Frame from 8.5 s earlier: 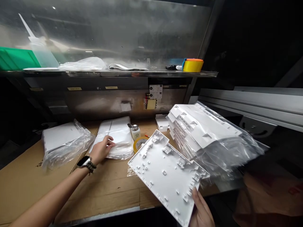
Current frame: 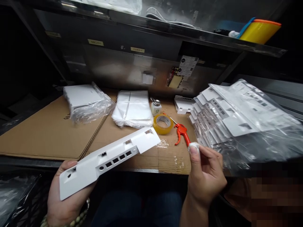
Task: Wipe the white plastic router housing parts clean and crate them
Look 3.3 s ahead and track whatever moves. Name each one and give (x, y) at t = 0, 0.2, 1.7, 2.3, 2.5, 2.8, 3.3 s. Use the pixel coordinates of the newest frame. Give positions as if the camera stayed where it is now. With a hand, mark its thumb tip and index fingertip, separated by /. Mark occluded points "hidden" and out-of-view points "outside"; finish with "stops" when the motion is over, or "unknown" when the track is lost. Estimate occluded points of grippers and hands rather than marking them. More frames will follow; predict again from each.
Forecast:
white plastic router housing: (109, 161) (112, 159) (115, 156) (124, 158) (121, 157) (126, 155) (131, 143)
small white wiping cloth: (194, 147) (181, 147) (170, 145) (176, 142) (189, 143) (193, 148) (172, 154)
left hand: (80, 167)/(76, 159) (76, 167)/(84, 148) (34, 165)/(79, 145) (99, 164)/(93, 148) (100, 171)/(98, 153) (101, 167)/(103, 155) (85, 164)/(92, 126)
right hand: (191, 148)/(195, 145) (180, 148)/(185, 145) (172, 141)/(165, 139) (177, 142)/(177, 139) (189, 145)/(187, 141) (194, 149)/(192, 145) (170, 157)/(170, 150)

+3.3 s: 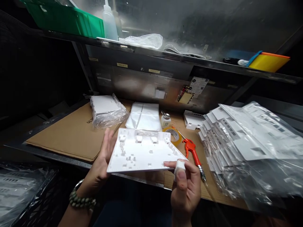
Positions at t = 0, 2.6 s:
white plastic router housing: (144, 151) (135, 168)
small white wiping cloth: (180, 167) (187, 147)
left hand: (110, 164)/(113, 133) (112, 155)/(109, 146)
right hand: (179, 170)/(178, 164) (187, 145)/(187, 142)

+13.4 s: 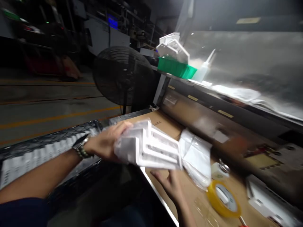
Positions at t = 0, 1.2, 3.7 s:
right hand: (155, 173)/(160, 159) (162, 212)/(160, 197) outside

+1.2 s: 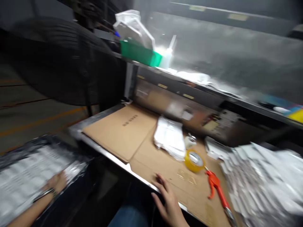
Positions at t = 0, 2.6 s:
right hand: (156, 197)/(152, 185) (214, 204)/(218, 192)

